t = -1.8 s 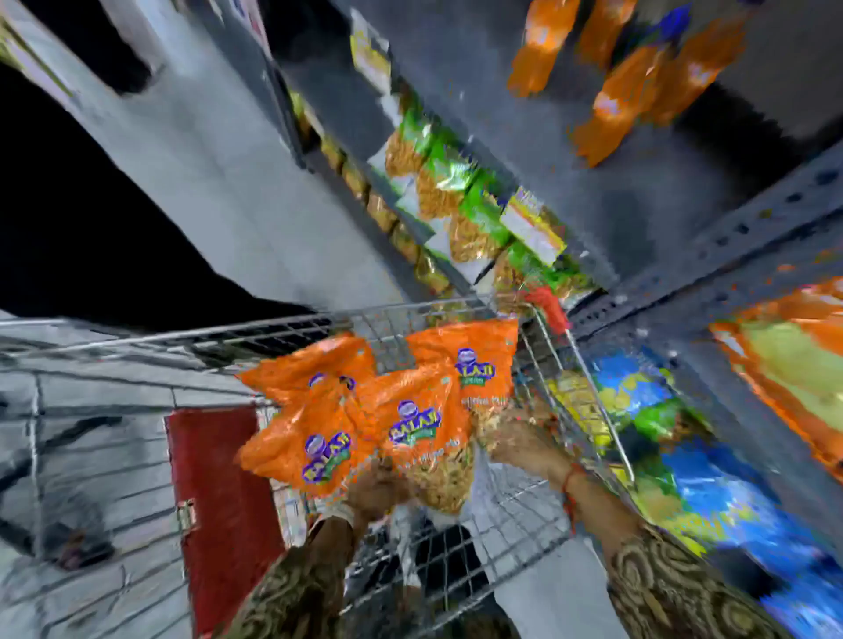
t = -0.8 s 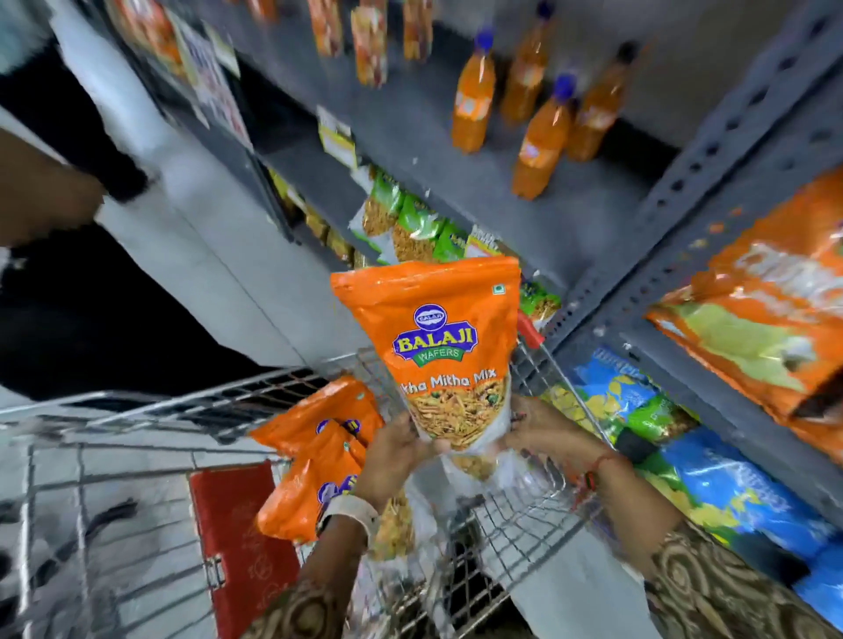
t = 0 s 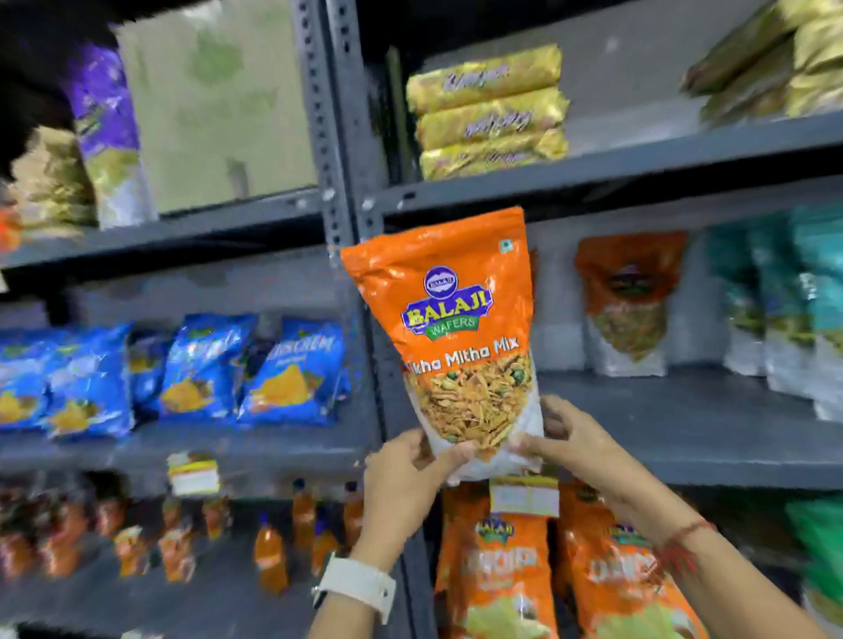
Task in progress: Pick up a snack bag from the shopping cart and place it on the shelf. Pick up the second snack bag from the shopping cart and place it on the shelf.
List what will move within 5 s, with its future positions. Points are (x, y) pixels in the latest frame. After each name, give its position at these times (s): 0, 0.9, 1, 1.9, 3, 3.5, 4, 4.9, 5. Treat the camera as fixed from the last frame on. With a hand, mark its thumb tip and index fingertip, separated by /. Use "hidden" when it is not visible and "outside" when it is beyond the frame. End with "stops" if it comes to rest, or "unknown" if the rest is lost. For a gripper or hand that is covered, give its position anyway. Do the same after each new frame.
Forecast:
orange Balaji snack bag: (457, 345) (469, 329) (470, 328) (476, 324) stops
orange Balaji snack bag: hidden hidden hidden hidden outside outside (368, 558) (657, 307) (668, 308)
left hand: (475, 445)/(460, 442) (478, 376)/(458, 386) (478, 375)/(459, 387) (384, 409)/(364, 393) outside outside outside/(348, 631) (648, 356)/(636, 335) (655, 356)/(646, 337)
right hand: (507, 445)/(511, 412) (494, 379)/(493, 368) (494, 377)/(494, 366) (408, 396)/(417, 367) outside outside outside/(405, 631) (682, 374)/(679, 354) (688, 372)/(686, 352)

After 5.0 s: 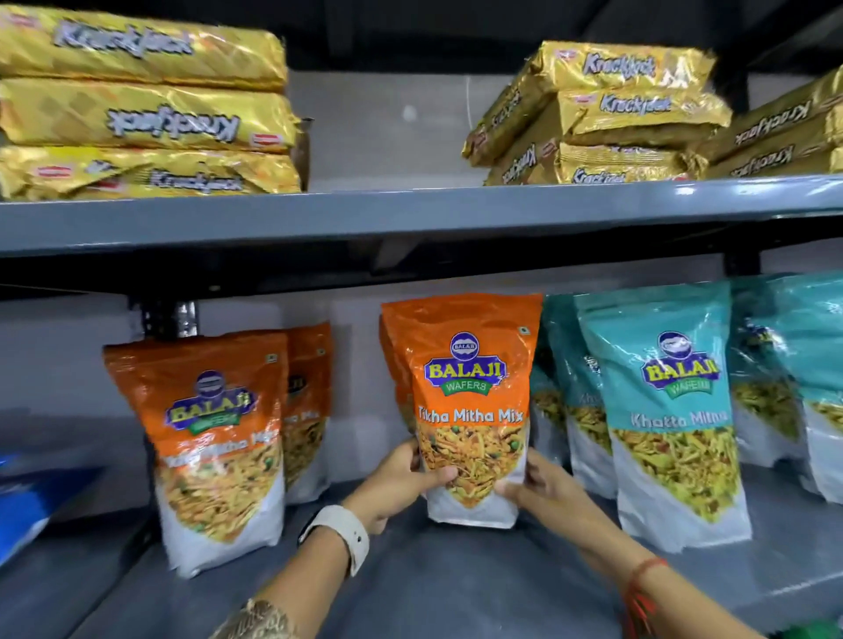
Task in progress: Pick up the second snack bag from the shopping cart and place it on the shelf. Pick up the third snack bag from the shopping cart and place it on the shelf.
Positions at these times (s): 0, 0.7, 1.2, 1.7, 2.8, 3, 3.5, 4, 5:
orange Balaji snack bag: (468, 408) (481, 411) stops
orange Balaji snack bag: hidden hidden hidden hidden hidden hidden outside (365, 421) (379, 442)
left hand: (459, 471)/(449, 442) (448, 467)/(433, 439) outside unknown
right hand: (496, 489)/(493, 459) (510, 458)/(536, 420) outside unknown

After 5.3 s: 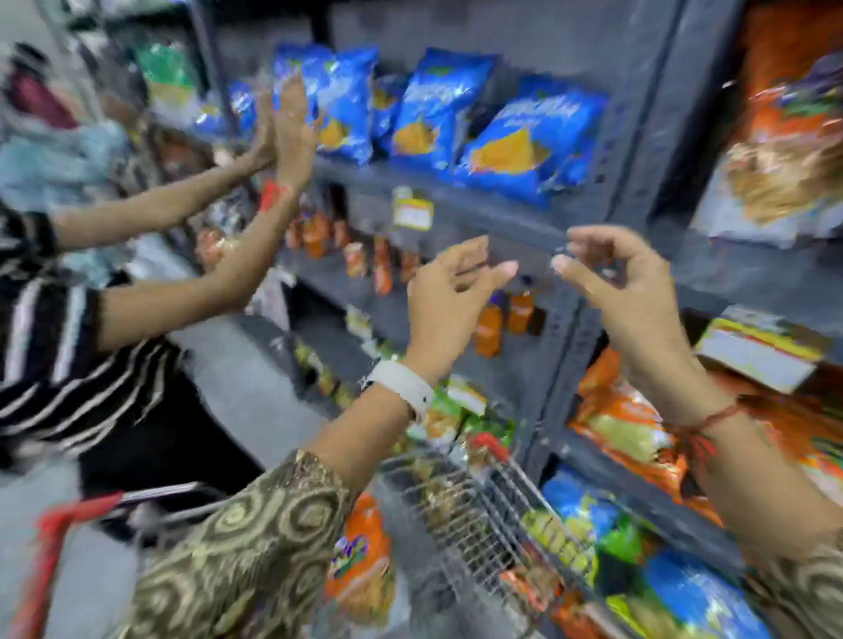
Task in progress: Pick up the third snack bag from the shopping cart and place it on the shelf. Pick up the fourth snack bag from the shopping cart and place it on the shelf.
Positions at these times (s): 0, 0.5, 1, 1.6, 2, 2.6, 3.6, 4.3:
orange Balaji snack bag: (360, 563) (342, 552) (353, 577) (442, 427) (763, 156) outside outside outside
left hand: (494, 288)/(479, 262) (350, 586)/(331, 600) (377, 615)/(357, 613) (420, 483)/(407, 458) (682, 290)/(657, 250) outside outside outside/(828, 30)
right hand: (533, 278)/(545, 250) (399, 569)/(393, 546) (386, 608)/(384, 577) (437, 494)/(453, 485) (696, 339)/(725, 290) outside unknown

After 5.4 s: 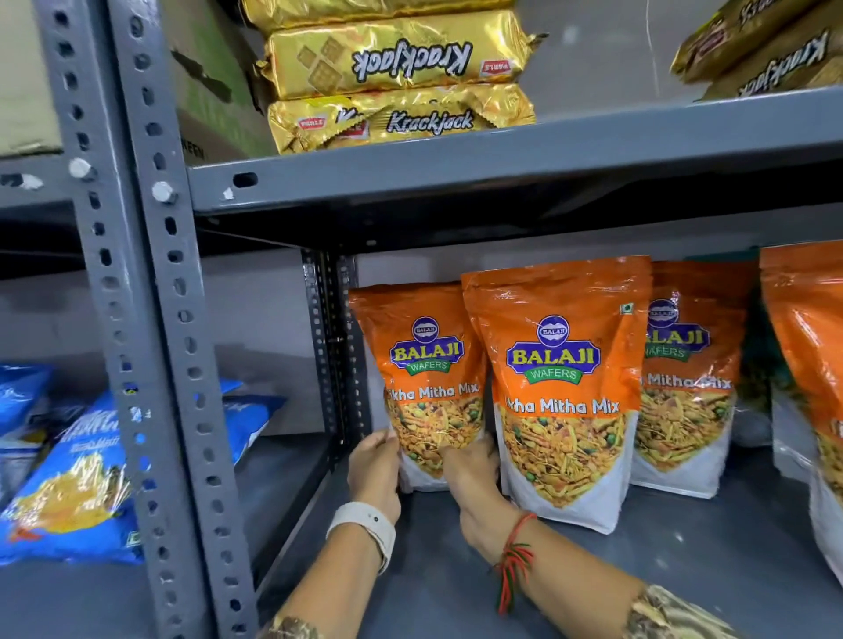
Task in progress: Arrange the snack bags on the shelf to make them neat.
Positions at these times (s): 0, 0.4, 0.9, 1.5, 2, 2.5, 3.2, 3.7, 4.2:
orange Balaji snack bag: (685, 378) (685, 378) (685, 378) (685, 378) (685, 378) (685, 378) (685, 378) (663, 378) (658, 372)
orange Balaji snack bag: (560, 393) (560, 393) (555, 390) (520, 373) (429, 420) stops
left hand: (394, 436)/(403, 434) (391, 428)/(384, 417) (557, 492)/(526, 466) (515, 489)/(489, 463) (429, 541)/(407, 526) (434, 530)/(408, 512) (575, 461)/(532, 413) (656, 477)/(620, 433) (655, 443)/(607, 420)
right hand: (441, 450)/(476, 435) (426, 433)/(476, 403) (587, 468)/(634, 412) (554, 511)/(560, 460) (470, 561)/(475, 497) (475, 546)/(475, 486) (605, 464)/(646, 405) (677, 469)/(744, 437) (659, 461)/(668, 428)

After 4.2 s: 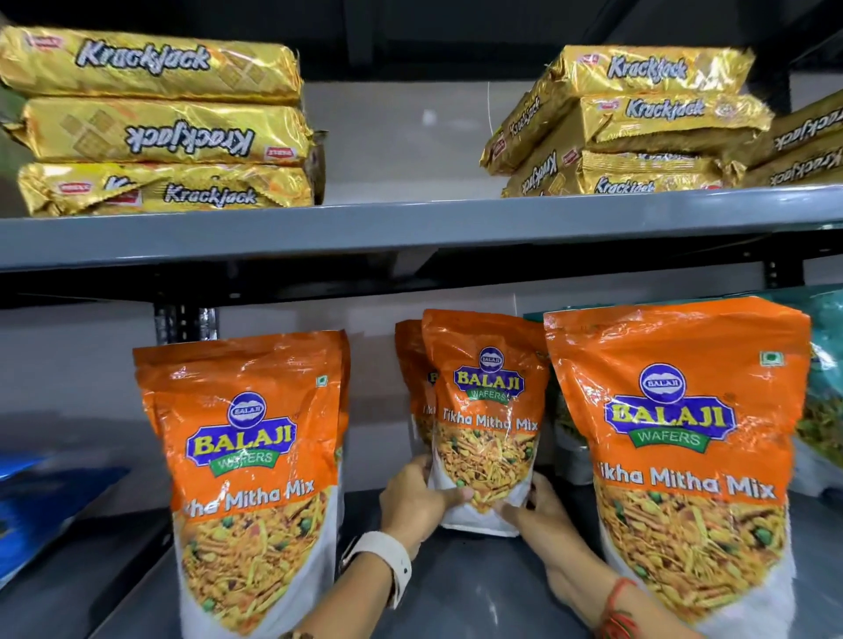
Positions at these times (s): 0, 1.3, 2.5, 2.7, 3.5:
orange Balaji snack bag: (487, 422) (465, 427) hidden hidden hidden
orange Balaji snack bag: (678, 468) (678, 468) (475, 440) (460, 460) (468, 450)
left hand: (482, 492)/(451, 471) (530, 493)/(515, 456) (503, 582)/(457, 521) (488, 586)/(445, 532) (483, 566)/(448, 520)
right hand: (494, 509)/(506, 474) (545, 490)/(552, 436) (530, 604)/(530, 524) (510, 615)/(508, 532) (513, 599)/(515, 524)

